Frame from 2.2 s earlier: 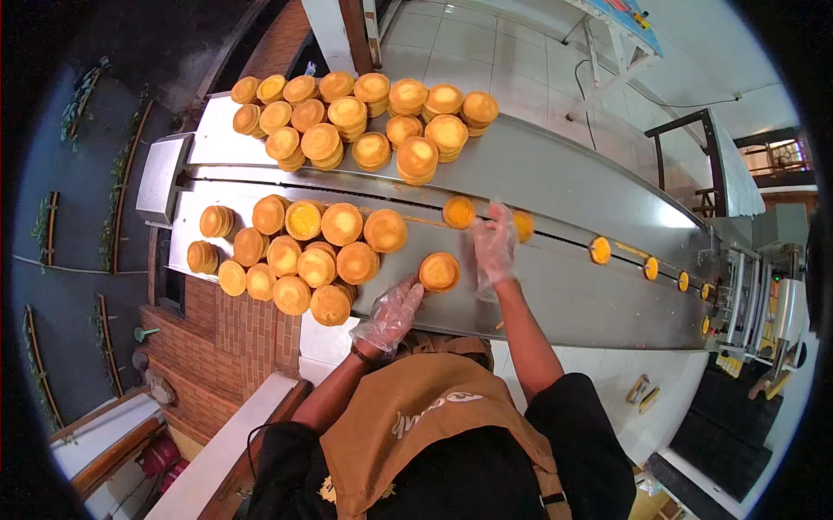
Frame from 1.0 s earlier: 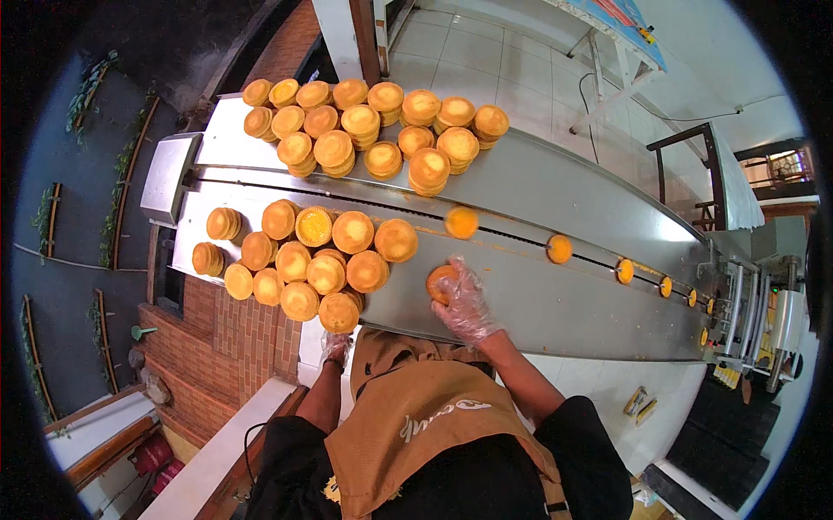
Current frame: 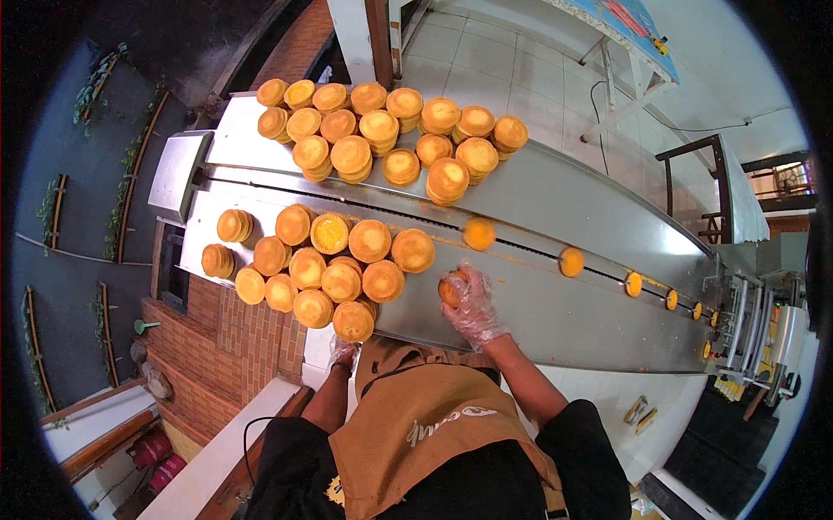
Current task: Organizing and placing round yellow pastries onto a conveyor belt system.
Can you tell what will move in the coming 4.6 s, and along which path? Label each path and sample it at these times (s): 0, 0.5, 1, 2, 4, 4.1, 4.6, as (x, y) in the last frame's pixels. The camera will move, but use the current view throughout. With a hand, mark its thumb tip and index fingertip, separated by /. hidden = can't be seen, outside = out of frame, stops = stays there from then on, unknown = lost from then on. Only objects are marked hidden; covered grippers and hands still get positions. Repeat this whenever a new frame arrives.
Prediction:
round yellow pastry: (453, 289) (455, 233) (470, 234) (470, 234) hidden hidden hidden
round yellow pastry: (413, 250) (413, 250) (409, 251) (479, 236) hidden hidden hidden
round yellow pastry: hidden hidden hidden (417, 256) (582, 268) stops
round yellow pastry: hidden hidden hidden hidden (497, 243) (499, 237) (609, 275)
right hand: (447, 306)/(450, 275) (459, 225)/(465, 213) (417, 274)/(419, 252) (420, 270)/(433, 242) (478, 249)/(500, 227) (480, 246)/(504, 224) (451, 310)/(458, 273)

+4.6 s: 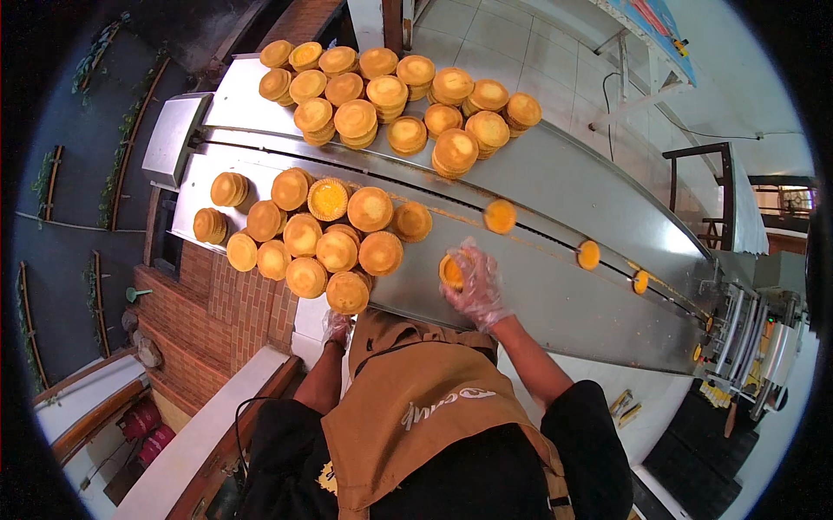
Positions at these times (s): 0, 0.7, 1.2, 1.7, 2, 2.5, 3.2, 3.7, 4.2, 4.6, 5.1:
round yellow pastry: (453, 270) (543, 233) (543, 233) (543, 233) (543, 233) (543, 233) (543, 233) hidden hidden hidden hidden
round yellow pastry: (411, 221) (484, 217) (667, 277) (667, 277) (667, 277) (667, 277) (667, 277) (667, 277) (667, 277) hidden hidden
round yellow pastry: (456, 149) (456, 149) (456, 149) (497, 169) (560, 227) (687, 287) stops
round yellow pastry: hidden hidden hidden hidden (509, 179) (509, 177) (613, 265) stops
round yellow pastry: hidden hidden hidden hidden hidden hidden (501, 219) (542, 233) stops
round yellow pastry: hidden hidden hidden hidden hidden hidden (504, 179) (518, 194) (664, 271) stops
round yellow pastry: hidden hidden hidden hidden hidden hidden hidden (507, 180) (507, 180) (495, 187) (616, 264)
right hand: (447, 286)/(458, 249) (465, 233)/(483, 208) (453, 178)/(465, 147) (492, 175)/(504, 158) (532, 225)/(557, 221) (507, 192)/(528, 184) (498, 217)/(515, 209) (493, 207)/(517, 192) (481, 202)/(494, 193) (486, 200)/(507, 178) (470, 170)/(489, 165)

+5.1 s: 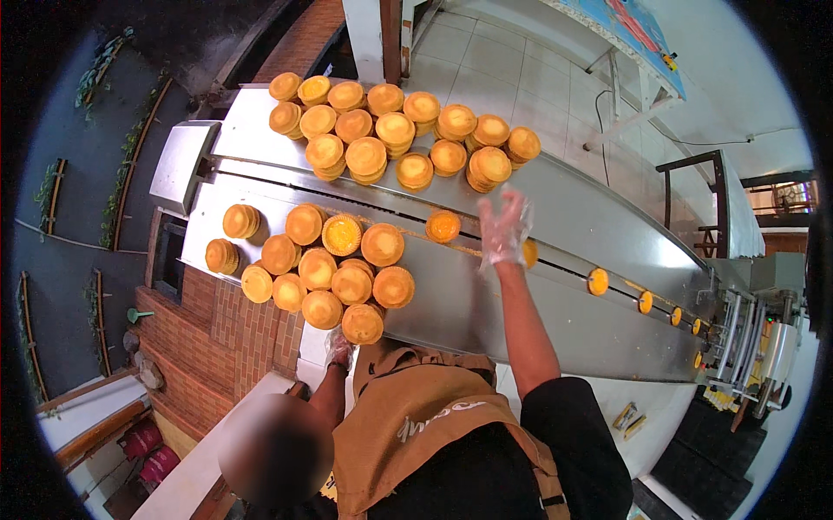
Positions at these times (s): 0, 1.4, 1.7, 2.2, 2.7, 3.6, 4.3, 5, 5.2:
round yellow pastry: hidden (474, 183) (478, 226) (608, 292) stops
round yellow pastry: hidden (481, 168) (481, 168) (482, 164) (460, 230) (607, 286) stops
round yellow pastry: hidden hidden hidden hidden (483, 174) (455, 225) (613, 283) stops
round yellow pastry: (523, 144) (523, 144) (523, 144) (523, 144) (523, 144) (523, 144) (522, 146) (448, 228) (448, 228)
right hand: (476, 202)/(494, 197) (469, 199)/(493, 186) (458, 243)/(482, 225) (474, 172)/(494, 168) (448, 239)/(470, 224) (441, 234)/(462, 212) (510, 161)/(527, 146) (485, 195)/(490, 189) (512, 149)/(528, 140)

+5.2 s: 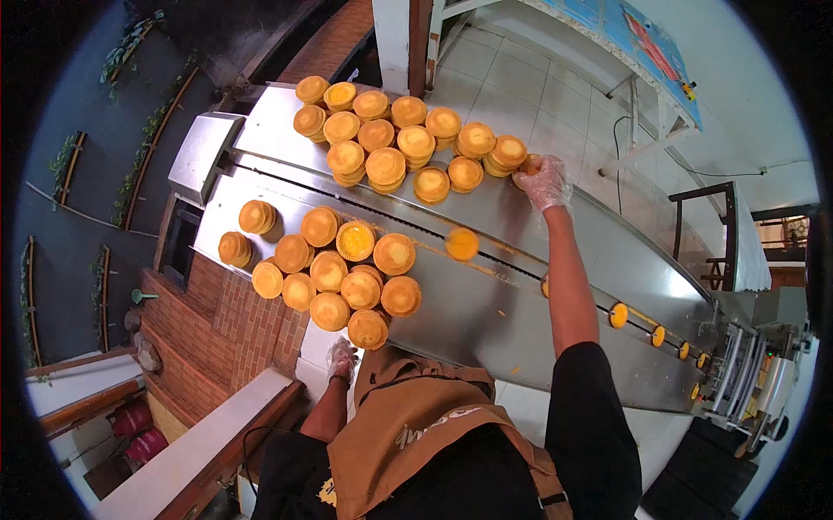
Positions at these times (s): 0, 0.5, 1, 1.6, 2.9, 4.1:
round yellow pastry: (531, 165) (489, 250) (577, 300) stops
round yellow pastry: hidden (526, 170) (521, 168) (480, 252) (534, 279) (534, 279)
round yellow pastry: (401, 296) (401, 296) (401, 296) (401, 296) (399, 294) (603, 311)
left hand: (343, 336)/(350, 339) (354, 349)/(355, 343) (341, 344)/(342, 342) (355, 342)/(359, 343) (356, 338)/(364, 342) (349, 335)/(356, 336)
right hand: (528, 171)/(544, 164) (471, 260)/(494, 241) (515, 174)/(529, 164) (465, 260)/(490, 241) (407, 315)/(398, 283) (418, 318)/(425, 297)

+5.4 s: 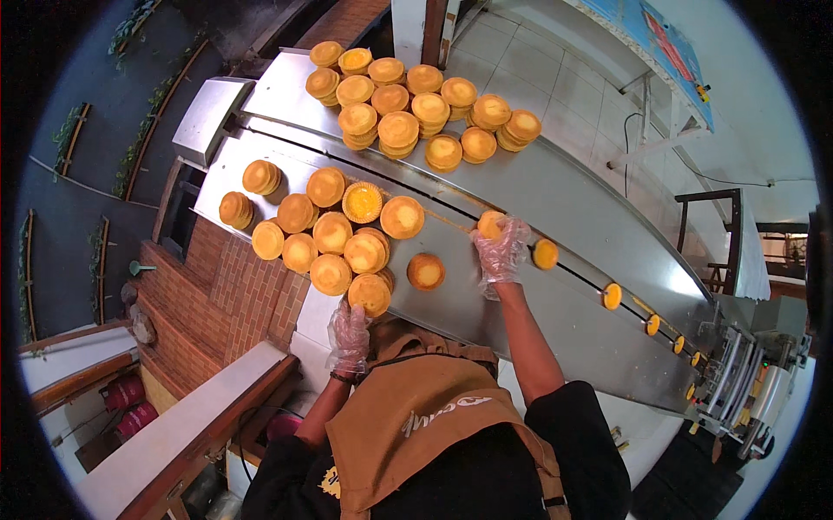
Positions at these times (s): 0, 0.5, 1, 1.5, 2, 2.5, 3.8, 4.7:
round yellow pastry: (491, 226) (676, 303) (676, 303) (676, 303) (676, 303) (676, 303) (676, 303) hidden
round yellow pastry: (426, 270) (421, 270) (472, 220) (548, 255) stops
round yellow pastry: (368, 295) (368, 295) (400, 291) (428, 280) (548, 238) (616, 248) stops
round yellow pastry: hidden hidden hidden hidden (417, 276) (435, 281) (662, 306) (662, 306)
round yellow pastry: hidden hidden hidden hidden hidden hidden (455, 244) (624, 262)
left hand: (358, 304)/(357, 298) (361, 302)/(360, 301) (385, 300)/(376, 294) (390, 288)/(397, 289) (389, 274)/(400, 287) (371, 276)/(401, 275) (356, 293)/(368, 295) (332, 308)/(333, 303)
right hand: (473, 236)/(497, 220) (426, 272)/(436, 244) (457, 226)/(479, 203) (413, 302)/(417, 280) (476, 236)/(498, 224) (427, 283)/(432, 252) (432, 288)/(441, 264) (432, 284)/(443, 257)

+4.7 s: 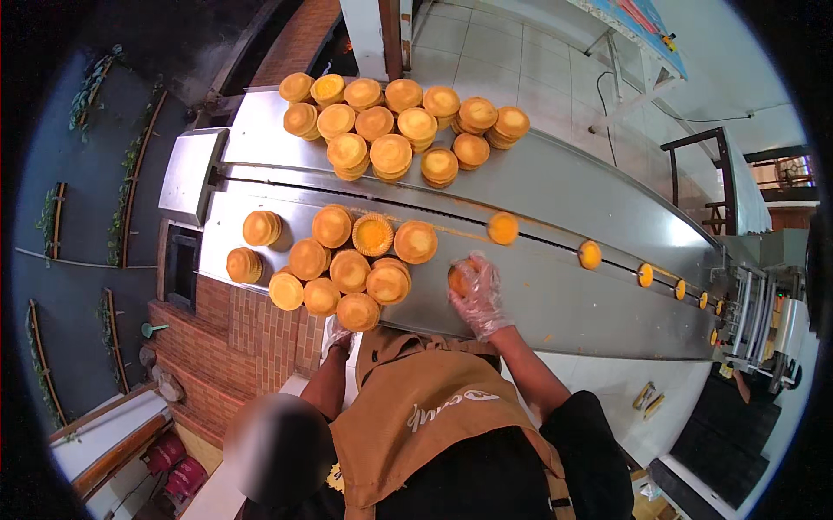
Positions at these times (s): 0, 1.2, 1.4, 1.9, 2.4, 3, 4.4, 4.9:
round yellow pastry: (461, 277) (578, 233) (578, 233) (578, 233) (578, 233) (578, 233) (578, 233) hidden
round yellow pastry: (471, 149) (495, 169) (528, 220) (583, 247) stops
round yellow pastry: hidden hidden (494, 171) (494, 171) (498, 219) (510, 222) stops
round yellow pastry: (439, 165) (439, 165) (439, 165) (439, 165) (439, 165) (437, 163) (501, 221) hidden
round yellow pastry: hidden hidden hidden hidden hidden hidden (461, 208) (480, 219)
right hand: (455, 290)/(460, 262) (490, 186)/(502, 164) (505, 224)/(527, 207) (497, 196)/(516, 180) (484, 227)/(507, 201) (436, 176)/(444, 157) (450, 218)/(466, 198) (502, 128)/(516, 107)

